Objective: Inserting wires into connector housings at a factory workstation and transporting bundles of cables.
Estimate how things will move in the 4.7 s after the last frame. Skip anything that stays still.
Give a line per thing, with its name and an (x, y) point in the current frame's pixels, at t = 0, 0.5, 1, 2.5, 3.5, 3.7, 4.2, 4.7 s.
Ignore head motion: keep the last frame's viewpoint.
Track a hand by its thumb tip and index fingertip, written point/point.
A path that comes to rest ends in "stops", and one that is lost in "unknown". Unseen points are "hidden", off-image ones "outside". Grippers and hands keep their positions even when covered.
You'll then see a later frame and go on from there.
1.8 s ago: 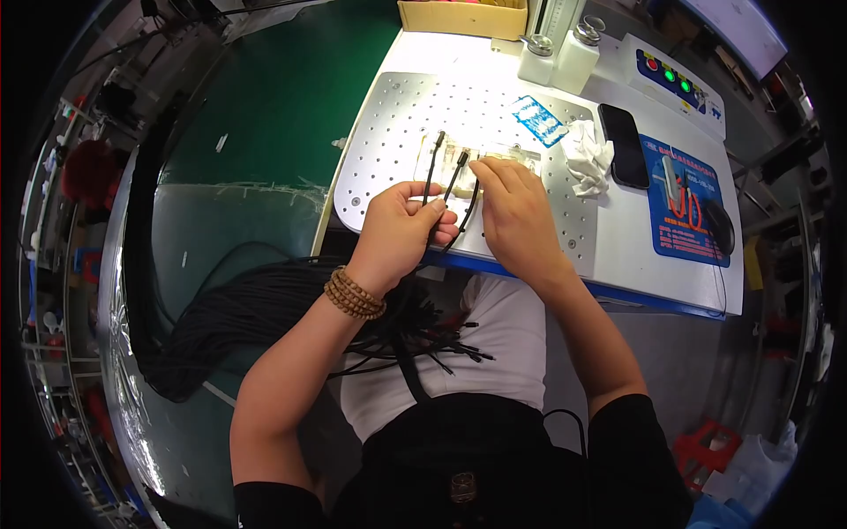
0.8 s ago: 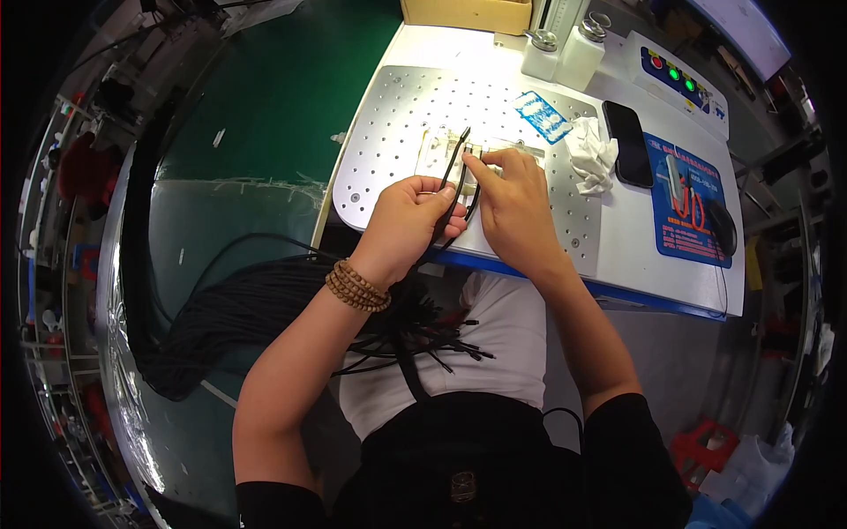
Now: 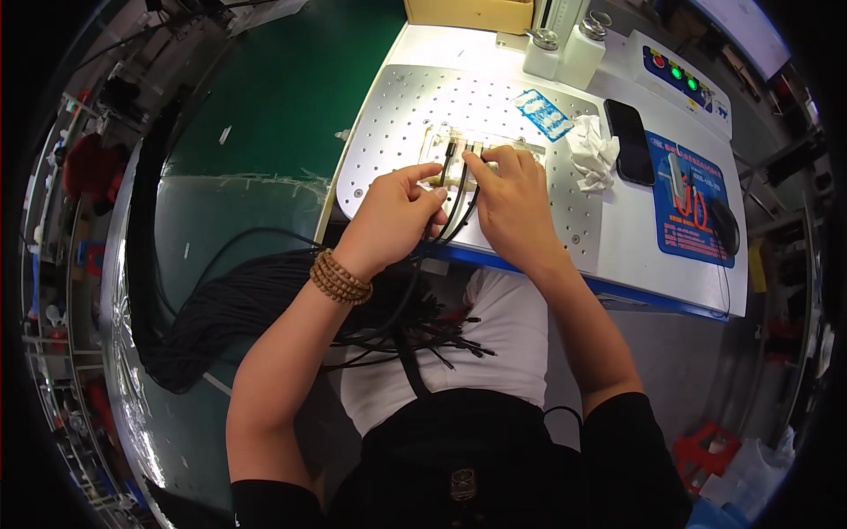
large bundle of black cables: (218, 315) (218, 315) (218, 315) (218, 315) (218, 315) (218, 315) (212, 333) (202, 345)
left hand: (443, 192)/(443, 177) (451, 185)/(450, 161) (448, 190)/(446, 153) (450, 194)/(447, 154) (457, 388)/(466, 354) (386, 409)/(365, 381) (351, 335)/(343, 292) (309, 362)/(306, 324)
right hand: (490, 188)/(470, 156) (488, 190)/(468, 158) (488, 190)/(468, 158) (488, 189)/(468, 158) (527, 239)/(514, 210) (348, 277)/(357, 222) (384, 381)/(355, 319) (242, 184)/(278, 255)

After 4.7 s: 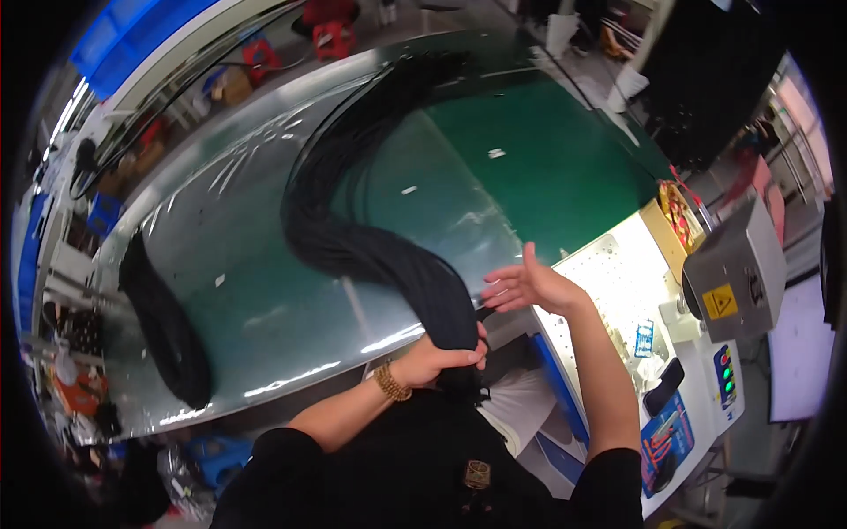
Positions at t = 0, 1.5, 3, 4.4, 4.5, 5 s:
large bundle of black cables: (351, 249) hidden hidden (771, 174) (761, 155) (699, 68)

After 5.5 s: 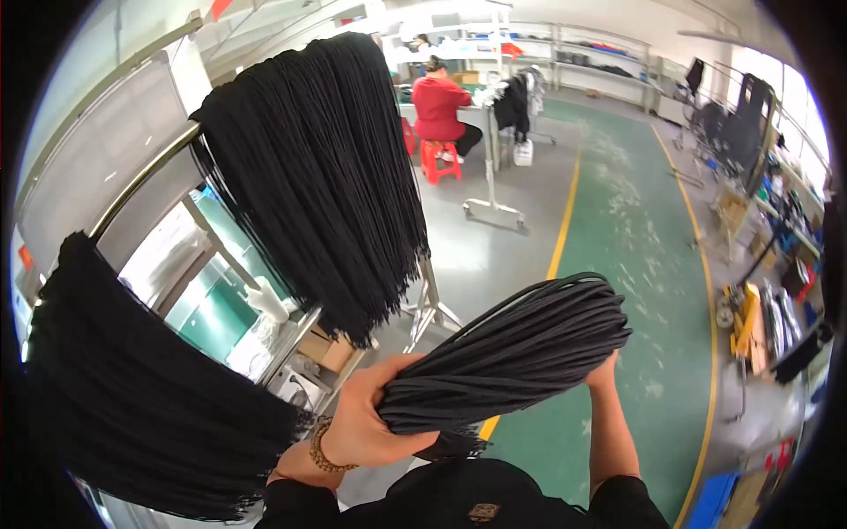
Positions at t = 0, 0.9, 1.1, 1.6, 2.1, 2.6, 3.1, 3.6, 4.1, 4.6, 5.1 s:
large bundle of black cables: (510, 354) (425, 212) (409, 218) (414, 200) (250, 22) (134, 101) (91, 243) (210, 354) (215, 352) hidden hidden
left hand: (441, 436)/(434, 357) (437, 195)/(402, 187) (432, 208)/(379, 202) (457, 190)/(429, 181) (366, 27)/(344, 12) (194, 99)/(170, 107) (161, 231)/(132, 254) (214, 272)/(185, 292) (442, 352)/(435, 367) (501, 391)/(495, 398) outside
right hand: (570, 345)/(585, 316) (457, 151)/(453, 139) (443, 140)/(434, 129) (421, 125)/(411, 115) (334, 41)/(325, 39) (279, 96)/(270, 101) (319, 184)/(314, 190) (391, 191)/(390, 195) (419, 205)/(421, 206) (454, 308)/(455, 310) (387, 457)/(391, 453)

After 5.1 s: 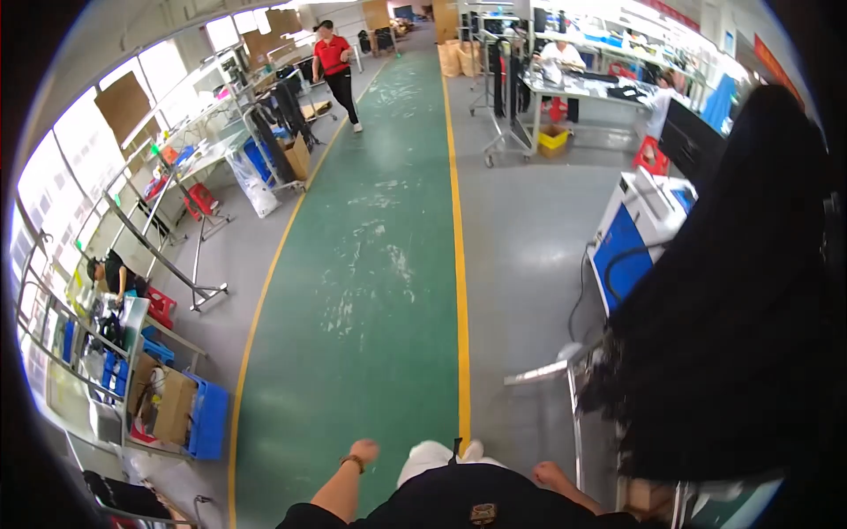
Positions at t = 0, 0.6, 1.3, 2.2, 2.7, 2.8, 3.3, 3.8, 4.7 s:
large bundle of black cables: (498, 60) (498, 60) (498, 60) (496, 55) (500, 48) (501, 43) (532, 21) (606, 67) (721, 136)
left hand: (375, 447)/(374, 447) (425, 264)/(422, 269) (444, 209)/(441, 213) (495, 55)/(490, 49) (492, 45)/(491, 41) (493, 39)/(491, 33) (534, 27)/(536, 23) (597, 58)/(600, 51) (712, 135)/(724, 139)
right hand: (530, 468)/(529, 473) (552, 320)/(549, 325) (538, 126)/(540, 126) (501, 58)/(504, 51) (508, 49)/(509, 47) (510, 44)/(511, 40) (550, 36)/(551, 33) (612, 67)/(620, 64) (721, 125)/(729, 124)

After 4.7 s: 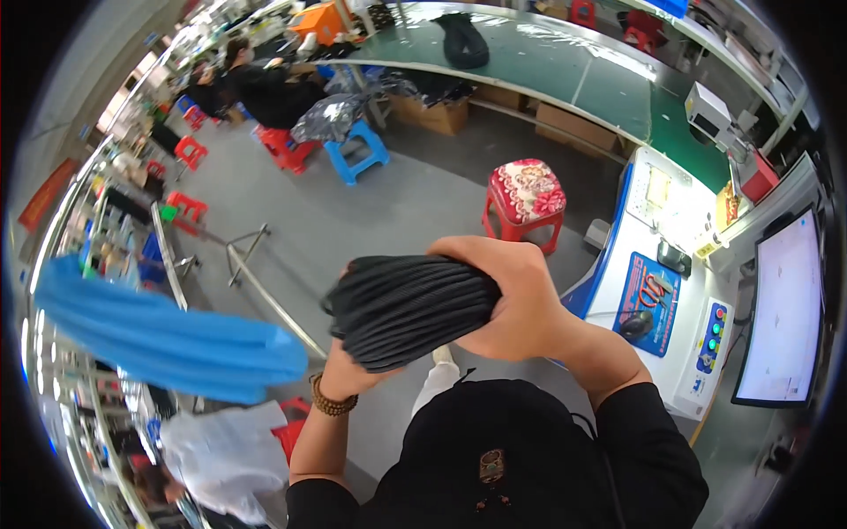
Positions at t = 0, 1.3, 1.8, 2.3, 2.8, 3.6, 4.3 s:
large bundle of black cables: (410, 307) (361, 90) (424, 28) (543, 52) (553, 56) (540, 48) (560, 73)
left hand: (413, 355)/(394, 288) (339, 36)/(361, 20) (382, 13)/(381, 4) (494, 52)/(503, 46) (515, 61)/(526, 53) (507, 70)/(518, 63) (519, 81)/(531, 80)
right hand: (441, 316)/(429, 259) (430, 134)/(434, 122) (544, 50)/(550, 44) (618, 73)/(613, 68) (582, 93)/(569, 104) (672, 102)/(669, 100) (685, 173)/(684, 173)

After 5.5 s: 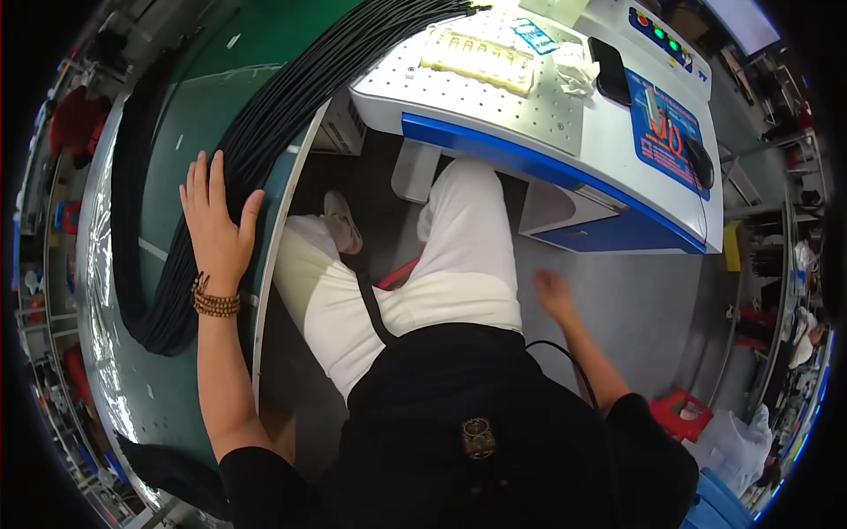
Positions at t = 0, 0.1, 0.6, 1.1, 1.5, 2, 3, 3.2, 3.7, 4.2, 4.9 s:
large bundle of black cables: (185, 271) (185, 271) (191, 261) (190, 233) (195, 182) (197, 162) (218, 158) stops
small bunch of black cables: hidden hidden hidden hidden hidden hidden (463, 101) (454, 106) (466, 78) stops
left hand: (252, 190)/(220, 152) (259, 196)/(223, 160) (260, 210)/(228, 175) (342, 95)/(322, 51) (318, 72)/(304, 38) (310, 41)/(308, 35) (454, 117)/(462, 128) (452, 115)/(459, 122) (474, 92)/(470, 91) (460, 82)/(457, 85) (469, 81)/(450, 75)
right hand: (529, 282)/(532, 277) (518, 338)/(521, 345) (521, 335)/(524, 330) (504, 195)/(499, 194) (434, 200)/(427, 193) (388, 100)/(373, 103) (501, 70)/(487, 53) (501, 89)/(492, 70) (499, 95)/(490, 64) (494, 92)/(484, 65) (480, 88)/(475, 60)

